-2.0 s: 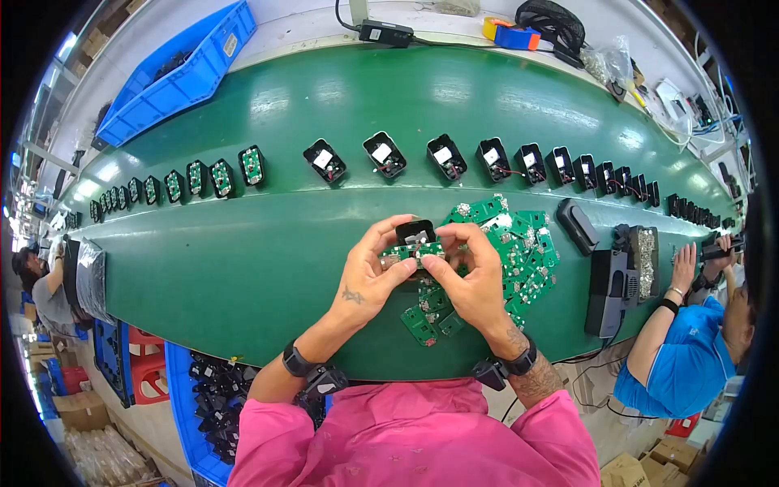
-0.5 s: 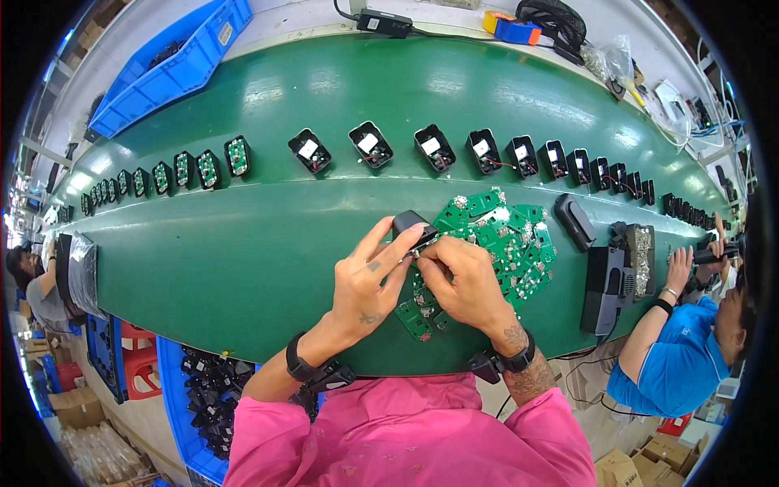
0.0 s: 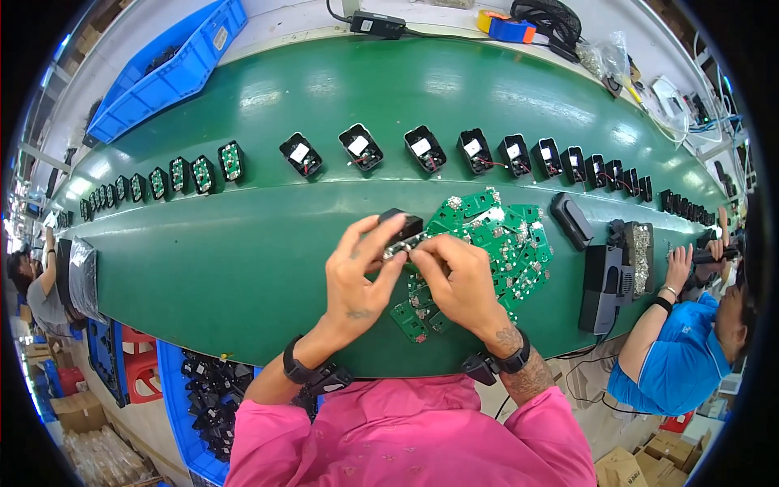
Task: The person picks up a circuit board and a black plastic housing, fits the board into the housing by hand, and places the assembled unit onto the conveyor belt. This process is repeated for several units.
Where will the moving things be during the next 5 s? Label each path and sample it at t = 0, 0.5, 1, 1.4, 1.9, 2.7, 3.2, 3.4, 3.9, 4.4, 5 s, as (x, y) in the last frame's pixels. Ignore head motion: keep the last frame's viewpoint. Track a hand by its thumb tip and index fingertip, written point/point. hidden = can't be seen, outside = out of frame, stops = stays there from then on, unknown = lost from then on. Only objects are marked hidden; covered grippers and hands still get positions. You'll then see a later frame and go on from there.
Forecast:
black plastic housing: (402, 230) (402, 235) (407, 243) (412, 242) (416, 253) (425, 253) (433, 249) (416, 236) (264, 159) (270, 156) (270, 156)
green circuit board: (404, 246) (402, 253) (412, 265) (413, 255) (416, 255) (425, 255) (340, 202) (314, 185) (265, 156) stops
black plastic housing: (301, 155) (301, 155) (301, 155) (301, 155) (301, 155) (301, 155) (301, 155) (301, 155) (301, 155) (312, 164) (430, 236)
green circuit board: (408, 321) (408, 321) (408, 321) (408, 321) (408, 321) (408, 321) (408, 321) (408, 321) (436, 308) (461, 264) (462, 285)
left hand: (397, 255)/(397, 217) (402, 267)/(401, 216) (392, 259)/(404, 223) (396, 256)/(404, 217) (408, 245)/(407, 228) (415, 247)/(418, 217) (419, 253)/(426, 222) (396, 233)/(396, 202) (256, 149)/(247, 133) (326, 172)/(310, 145) (434, 270)/(443, 226)
right hand: (416, 259)/(422, 255) (417, 265)/(421, 253) (413, 263)/(425, 277) (417, 262)/(428, 270) (422, 258)/(425, 234) (430, 253)/(428, 221) (433, 257)/(432, 233) (428, 257)/(430, 222) (435, 318)/(429, 298) (455, 262)/(444, 251) (452, 280)/(445, 274)

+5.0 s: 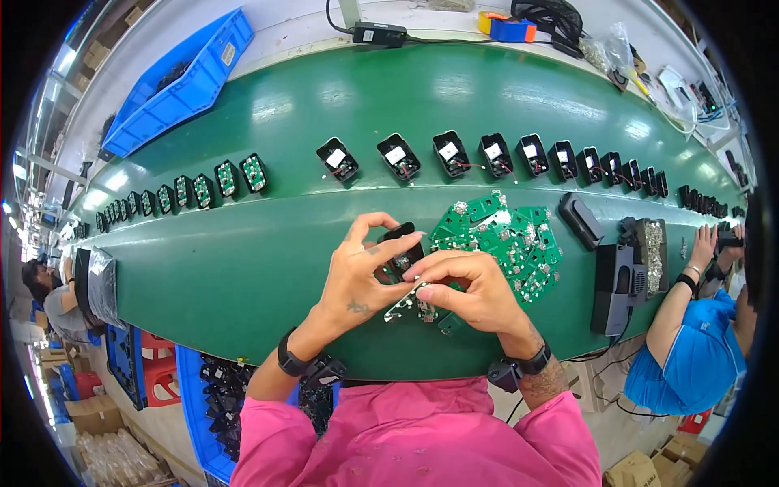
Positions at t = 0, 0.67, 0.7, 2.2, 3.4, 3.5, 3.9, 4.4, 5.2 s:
black plastic housing: (402, 247) (416, 254) (417, 254) (434, 261) (437, 246) (433, 245) (436, 247) (441, 249) (452, 241)
green circuit board: (405, 300) (438, 256) (439, 256) (440, 255) (447, 256) (446, 258) (454, 256) (457, 258) (462, 253)
left hand: (411, 281)/(417, 237) (413, 271)/(424, 259) (414, 271)/(425, 261) (437, 274)/(423, 225) (440, 269)/(430, 221) (435, 268)/(425, 218) (436, 270)/(425, 216) (435, 271)/(435, 219) (450, 270)/(437, 217)
right hand: (423, 292)/(417, 286) (456, 246)/(450, 245) (452, 248)/(447, 246) (448, 256)/(451, 248) (451, 269)/(455, 263) (453, 267)/(456, 262) (456, 266)/(459, 261) (459, 267)/(462, 262) (471, 251)/(472, 245)

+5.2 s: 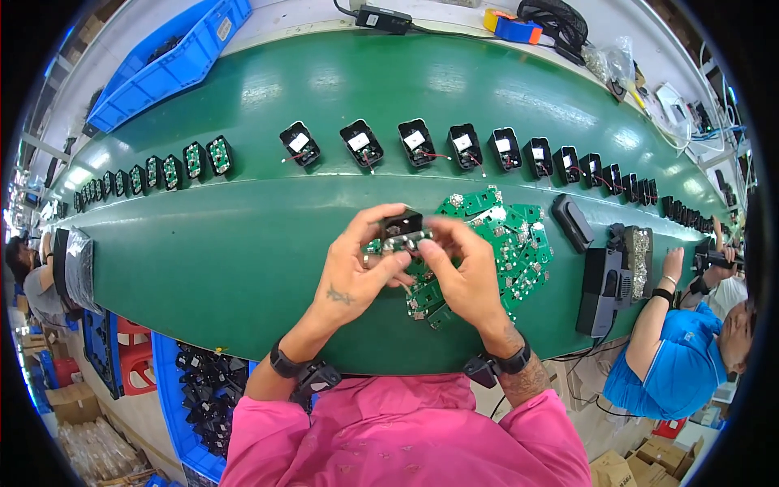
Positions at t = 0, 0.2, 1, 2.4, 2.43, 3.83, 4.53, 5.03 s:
black plastic housing: (403, 229) (402, 235) (409, 233) (433, 254) (429, 254) (250, 137) stops
green circuit board: (405, 242) (407, 251) (408, 248) hidden hidden (249, 136) stops
black plastic housing: (299, 144) (299, 144) (299, 144) (299, 144) (299, 144) (399, 225) (420, 222) (409, 217)
left hand: (404, 260)/(394, 204) (403, 266)/(398, 209) (387, 252)/(398, 201) (420, 267)/(421, 246) (419, 267)/(420, 246) (398, 261)/(402, 183) (421, 257)/(424, 240) (414, 243)/(413, 237)
right hand: (429, 242)/(431, 235) (430, 244)/(428, 239) (417, 262)/(425, 272) (426, 265)/(433, 236) (425, 266)/(433, 237) (413, 311)/(393, 258) (441, 261)/(445, 243) (455, 243)/(451, 215)

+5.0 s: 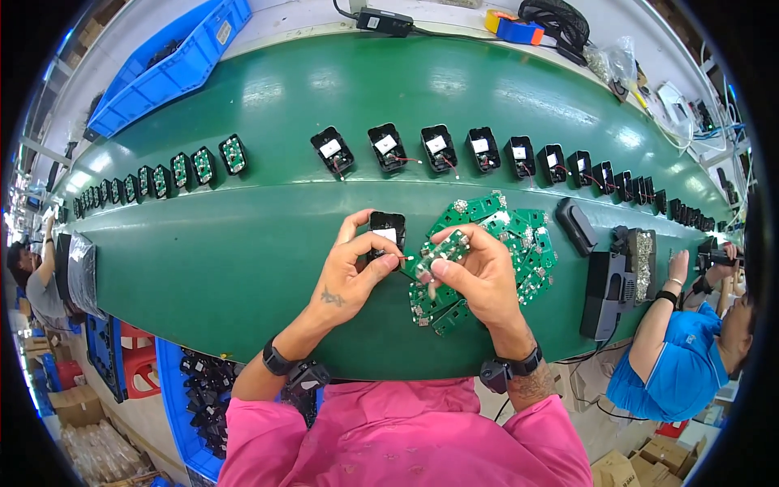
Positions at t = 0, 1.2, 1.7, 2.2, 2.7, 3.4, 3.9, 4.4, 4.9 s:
black plastic housing: (386, 237) (411, 242) (402, 241) (422, 245) (436, 250) (425, 239) (436, 250) (438, 246) (441, 246)
left hand: (396, 264)/(395, 257) (410, 274)/(400, 209) (403, 260)/(397, 213) (413, 269)/(410, 222) (425, 275)/(426, 232) (411, 270)/(404, 216) (415, 278)/(426, 227) (418, 276)/(439, 234) (431, 281)/(435, 228)
right hand: (436, 264)/(433, 234) (410, 280)/(419, 226) (423, 274)/(430, 230) (440, 259)/(434, 244) (434, 267)/(420, 262) (442, 265)/(440, 260) (441, 280)/(442, 277) (437, 280)/(440, 278) (457, 260)/(460, 264)

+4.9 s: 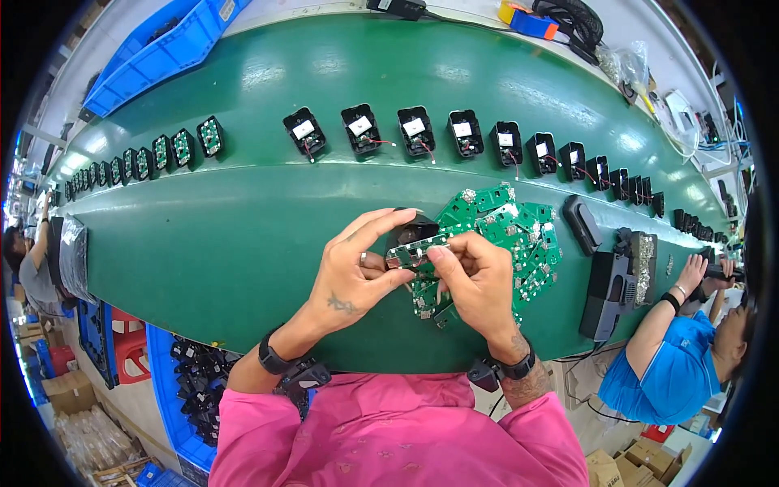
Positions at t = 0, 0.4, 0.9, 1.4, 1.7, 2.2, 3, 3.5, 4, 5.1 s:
black plastic housing: (211, 138) (211, 138) (211, 138) (211, 138) (211, 138) (211, 138) (259, 126) stops
green circuit board: (209, 136) (209, 136) (209, 136) (209, 136) (209, 136) (209, 136) (260, 120) (259, 129) stops
black plastic housing: (413, 236) (407, 232) (421, 232) (424, 248) (425, 248) (430, 234) (257, 127) stops
left hand: (405, 275)/(411, 216) (406, 264)/(412, 216) (401, 255)/(412, 215) (412, 241)/(409, 220) (413, 243)/(408, 222) (406, 242)/(402, 219) (255, 119)/(241, 91) (362, 180)/(362, 136) (424, 246)/(454, 218) (434, 256)/(447, 246)
right hand: (435, 253)/(439, 257) (441, 253)/(452, 275) (430, 252)/(440, 264) (428, 247)/(436, 231) (430, 245)/(428, 210) (432, 256)/(438, 215) (439, 265)/(435, 249) (444, 258)/(444, 242) (442, 261)/(445, 260) (467, 250)/(462, 252)

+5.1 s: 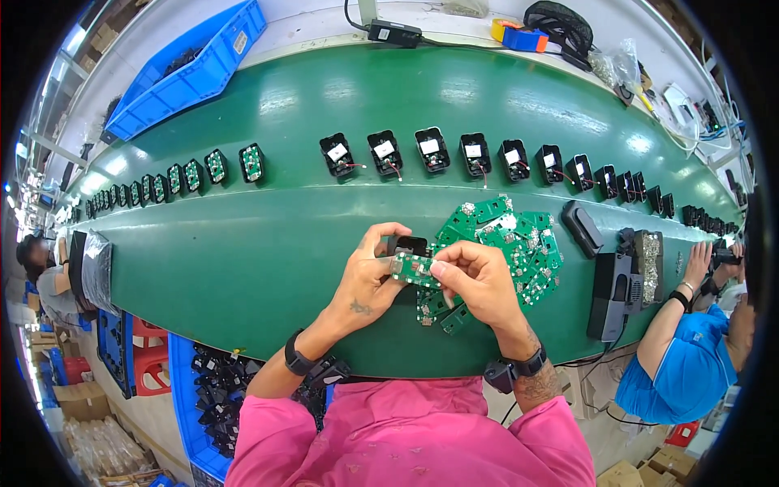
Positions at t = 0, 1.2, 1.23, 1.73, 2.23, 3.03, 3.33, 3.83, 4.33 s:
left hand: (408, 274)/(419, 264) (423, 275)/(424, 229) (420, 272)/(420, 226) (410, 265)/(412, 222) (412, 270)/(418, 226) (420, 274)/(418, 224) (420, 271)/(419, 223) (413, 265)/(428, 225) (425, 256)/(430, 227)
right hand: (435, 267)/(432, 269) (431, 266)/(430, 257) (434, 263)/(433, 256) (427, 271)/(430, 269) (430, 273)/(435, 272) (440, 257)/(443, 258) (439, 260)/(443, 263) (431, 271)/(436, 278) (440, 257)/(449, 265)

